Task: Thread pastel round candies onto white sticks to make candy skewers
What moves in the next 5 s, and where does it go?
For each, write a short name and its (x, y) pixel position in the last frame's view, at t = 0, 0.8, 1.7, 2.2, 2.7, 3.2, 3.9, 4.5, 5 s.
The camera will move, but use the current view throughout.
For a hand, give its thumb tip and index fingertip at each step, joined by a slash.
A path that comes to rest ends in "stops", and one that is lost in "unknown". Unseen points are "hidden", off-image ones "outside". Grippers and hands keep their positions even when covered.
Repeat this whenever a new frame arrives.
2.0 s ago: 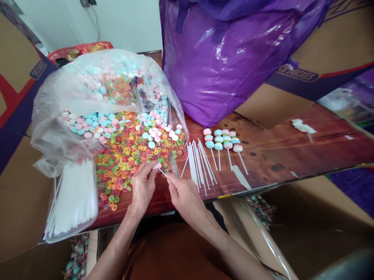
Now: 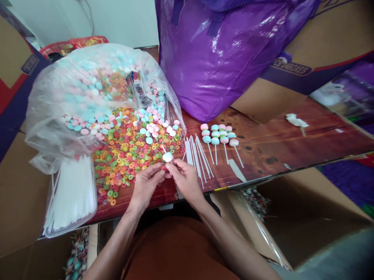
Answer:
white stick: (169, 159) (167, 176) (172, 164) (172, 163) (172, 164) (172, 164) (170, 162) (165, 167) (164, 165)
pastel round candy: (168, 157) (165, 173) (171, 162) (171, 162) (171, 163) (170, 162) (168, 159) (164, 164) (163, 163)
red candy ring: hidden (158, 166) (169, 157) (169, 157) (168, 157) (168, 158) (166, 155) (161, 160) (161, 159)
blue and white round candy: hidden hidden hidden hidden hidden (156, 138) (157, 148) (155, 150) (160, 154)
left hand: (167, 171)/(164, 164) (158, 168)/(158, 162) (148, 142)/(153, 138) (157, 134)/(159, 133) (156, 140)/(157, 132) (157, 138)/(157, 135) (160, 150)/(158, 144) (156, 153)/(155, 146) (157, 158)/(161, 150)
right hand: (167, 163)/(168, 170) (171, 179)/(172, 190) (173, 165)/(175, 178) (173, 166)/(175, 177) (173, 166)/(173, 176) (173, 166)/(173, 176) (172, 165)/(171, 177) (169, 169)/(166, 178) (165, 168)/(165, 178)

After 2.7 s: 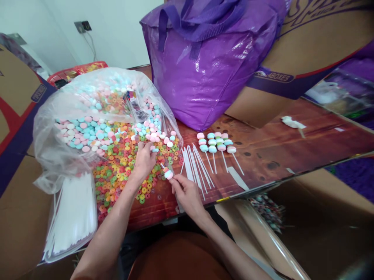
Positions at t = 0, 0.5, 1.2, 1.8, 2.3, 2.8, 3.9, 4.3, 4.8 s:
white stick: (170, 177) (170, 176) (168, 174) (163, 180) (162, 179) (158, 179) (168, 175) (165, 177) (163, 178)
pastel round candy: (169, 175) (168, 175) (166, 172) (162, 177) (161, 176) (155, 177) (167, 173) (164, 175) (162, 176)
red candy ring: (166, 170) (165, 170) (163, 168) (158, 173) (159, 172) hidden (164, 169) (162, 171) (159, 172)
blue and white round candy: hidden (154, 151) (154, 162) (152, 163) (157, 167) (151, 170) (162, 166) (158, 168) (156, 169)
orange candy ring: hidden hidden hidden hidden hidden hidden (155, 161) (153, 164) (147, 163)
left hand: (153, 152)/(155, 145) (154, 151)/(154, 148) (156, 164)/(155, 157) (153, 167)/(152, 159) (154, 171)/(158, 162) (152, 172)/(152, 165) (155, 160)/(155, 157) (154, 165)/(155, 163) (148, 164)/(148, 159)
right hand: (171, 179)/(172, 189) (171, 179)/(172, 189) (169, 178)/(170, 190) (166, 182)/(164, 192) (163, 181)/(164, 191) (163, 184)/(161, 193) (171, 179)/(168, 186) (169, 180)/(167, 188) (168, 181)/(165, 188)

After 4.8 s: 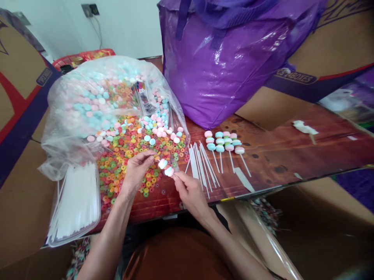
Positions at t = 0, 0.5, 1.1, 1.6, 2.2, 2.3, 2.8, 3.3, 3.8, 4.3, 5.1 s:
white stick: (170, 173) (169, 172) (168, 171) (175, 165) (174, 166) (175, 166) (175, 167) (172, 169) (172, 170) (169, 170) (202, 158)
pastel round candy: (169, 171) (168, 171) (167, 169) (175, 163) (173, 164) (173, 164) (173, 165) (171, 167) (171, 168) (167, 168) (200, 157)
red candy ring: (166, 167) (166, 168) (166, 167) (172, 160) (170, 162) (170, 162) (170, 162) (168, 164) (169, 165) (165, 165) (197, 154)
blue and white round candy: (163, 163) (162, 164) (165, 164) (171, 156) (169, 157) (169, 157) (169, 158) (166, 160) (166, 161) (163, 161) (195, 150)
orange candy ring: (154, 156) (156, 159) (162, 160) (167, 152) (166, 154) (165, 154) (165, 154) (162, 156) (163, 157) (161, 159) hidden
blue and white round candy: hidden hidden hidden hidden hidden hidden (154, 132) (156, 149) (159, 153) (159, 156) (191, 145)
left hand: (156, 157)/(156, 153) (158, 159)/(156, 156) (165, 159)/(160, 155) (151, 141)/(157, 137) (153, 133)/(158, 135) (152, 133)/(157, 132) (154, 136)/(158, 132) (160, 153)/(157, 149) (158, 155)/(161, 151) (157, 157)/(160, 154) (161, 157)/(159, 150)
right hand: (175, 176)/(171, 183) (175, 176)/(169, 182) (171, 173)/(171, 183) (177, 168)/(178, 179) (175, 170)/(175, 179) (176, 170)/(175, 179) (175, 169)/(175, 179) (174, 171)/(176, 183) (175, 172)/(175, 182) (172, 172)/(170, 180) (203, 161)/(203, 172)

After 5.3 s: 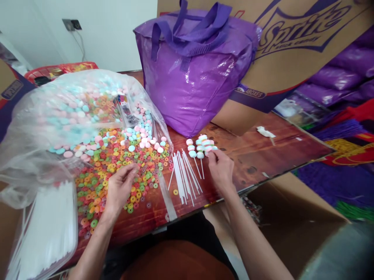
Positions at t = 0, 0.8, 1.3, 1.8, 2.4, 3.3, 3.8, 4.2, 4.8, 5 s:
white stick: hidden hidden hidden (180, 168) (163, 169) (158, 172) (151, 177) (149, 178) (151, 178) (160, 174)
blue and pink round candy: hidden hidden hidden hidden (142, 158) (142, 160) (138, 163) (138, 166) (149, 175) (158, 171)
left hand: (136, 170)/(136, 165) (130, 148)/(132, 146) (138, 146)/(142, 142) (141, 144)/(142, 142) (136, 157)/(142, 154) (142, 161)/(143, 157) (142, 164)/(140, 160) (139, 168)/(139, 162) (148, 177)/(152, 172) (149, 166)/(153, 159)
right hand: (210, 154)/(206, 157) (179, 172)/(176, 170) (182, 177)/(179, 174) (178, 173)/(174, 172) (165, 179)/(162, 183) (162, 181)/(156, 182) (157, 184)/(150, 182) (155, 185)/(147, 179) (152, 179)/(146, 186) (162, 178)/(157, 179)

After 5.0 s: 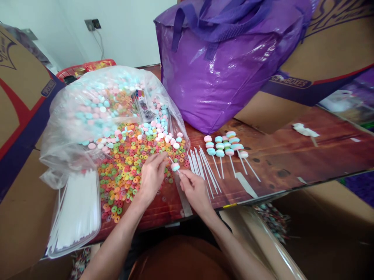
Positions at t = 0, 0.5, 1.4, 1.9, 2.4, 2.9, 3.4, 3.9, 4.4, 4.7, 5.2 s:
white stick: (177, 170) (178, 171) (174, 172) (172, 174) (170, 175) (166, 176) (176, 174) (190, 168) (190, 167) (188, 168) (186, 169)
blue and pink round candy: (175, 166) (175, 168) (172, 169) (169, 171) (168, 172) (165, 174) (175, 173) (190, 166) (189, 165) (187, 165) (184, 166)
orange candy ring: hidden hidden (163, 163) (161, 162) (161, 165) (155, 165) (171, 168) (185, 160) (185, 159) (183, 160) (180, 160)
pale pink round candy: hidden hidden hidden hidden hidden hidden hidden hidden hidden (174, 140) (171, 148)
left hand: (166, 161)/(171, 154) (158, 157)/(160, 155) (160, 166)/(165, 169) (162, 161)/(164, 160) (163, 166)/(163, 164) (157, 164)/(159, 163) (176, 169)/(172, 159) (175, 147)/(180, 146) (172, 142)/(177, 138) (172, 142)/(179, 139) (174, 149)/(172, 145)
right hand: (180, 174)/(173, 175) (180, 175)/(175, 177) (177, 176)/(173, 180) (175, 178)/(173, 187) (174, 179)/(168, 183) (172, 180)/(168, 188) (177, 176)/(178, 189) (191, 170)/(188, 179) (190, 169)/(189, 180) (189, 170)/(187, 180) (188, 173)/(183, 178)

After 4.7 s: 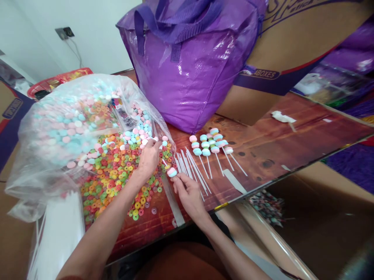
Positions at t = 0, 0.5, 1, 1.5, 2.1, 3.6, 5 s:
white stick: (174, 174) (171, 176) (156, 186) (158, 187) (157, 186) (159, 188) (163, 188)
blue and pink round candy: (172, 172) (169, 174) (154, 184) (156, 185) (156, 184) (157, 187) (162, 187)
orange candy ring: (168, 167) (165, 168) (149, 179) (150, 180) hidden (153, 184) (158, 184)
pale pink round candy: (158, 145) (154, 157) (140, 170) (144, 175) (152, 180) (149, 180) (154, 180)
red candy ring: hidden hidden hidden hidden hidden (139, 173) (148, 177)
left hand: (157, 149)/(163, 144) (156, 157)/(155, 153) (143, 172)/(142, 164) (145, 177)/(146, 172) (150, 183)/(155, 175) (140, 173)/(141, 170) (145, 175)/(143, 173)
right hand: (174, 177)/(174, 188) (173, 181)/(169, 186) (159, 192)/(157, 198) (161, 191)/(160, 199) (158, 187)/(159, 197) (160, 192)/(164, 202) (165, 192)/(169, 203)

